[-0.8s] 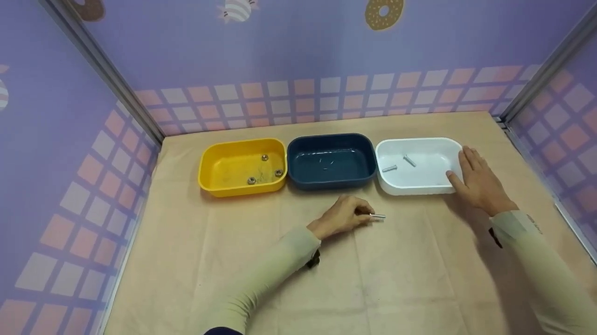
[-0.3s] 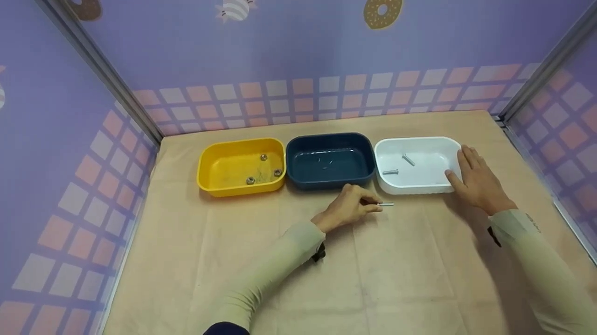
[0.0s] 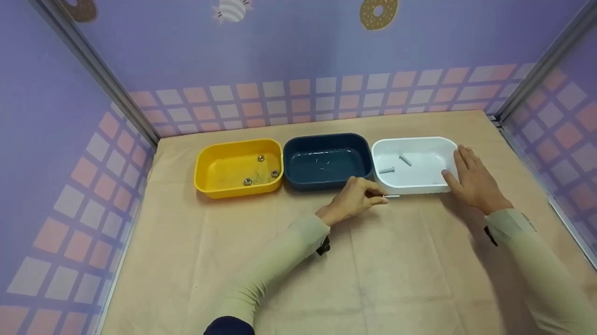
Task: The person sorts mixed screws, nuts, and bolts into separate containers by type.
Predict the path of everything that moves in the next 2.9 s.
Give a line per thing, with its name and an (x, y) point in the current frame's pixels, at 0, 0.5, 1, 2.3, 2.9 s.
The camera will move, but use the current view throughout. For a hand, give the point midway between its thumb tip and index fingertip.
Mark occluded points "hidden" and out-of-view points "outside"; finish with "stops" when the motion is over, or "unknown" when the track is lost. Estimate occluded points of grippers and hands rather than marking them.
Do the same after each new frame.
silver bolt: (392, 196) (406, 180) (407, 166) hidden hidden
left hand: (385, 195) (400, 179) (401, 166) (408, 152) (406, 152)

